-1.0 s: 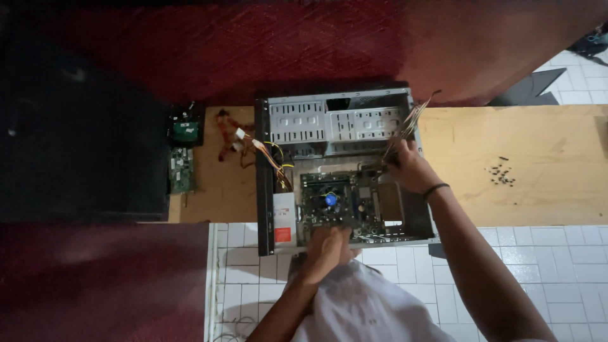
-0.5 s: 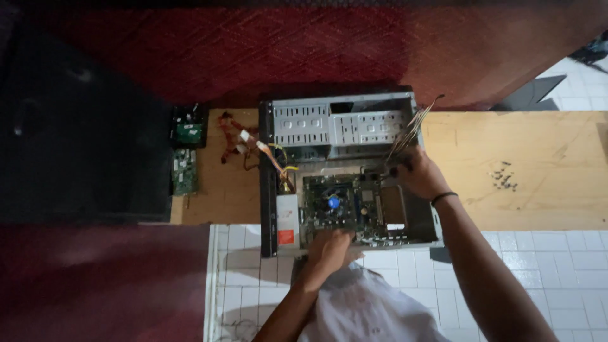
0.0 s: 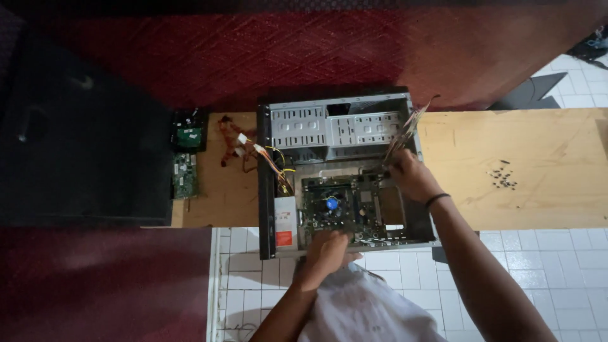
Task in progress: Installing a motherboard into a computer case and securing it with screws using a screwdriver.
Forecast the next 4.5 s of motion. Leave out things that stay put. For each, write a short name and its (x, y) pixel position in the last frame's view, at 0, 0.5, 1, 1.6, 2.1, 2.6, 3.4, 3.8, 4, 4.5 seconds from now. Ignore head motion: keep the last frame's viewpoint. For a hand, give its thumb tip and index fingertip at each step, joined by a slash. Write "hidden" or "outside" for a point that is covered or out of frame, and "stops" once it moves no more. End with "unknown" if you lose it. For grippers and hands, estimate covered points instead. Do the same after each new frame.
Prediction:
right hand: (387, 168)/(394, 158) (388, 169)/(396, 159) (391, 169)/(396, 164) (389, 167)/(408, 166) (389, 172)/(401, 169) (386, 165)/(393, 160) (393, 166)/(405, 155) (393, 167)/(404, 149) (387, 167)/(401, 159) (378, 167)/(396, 160)

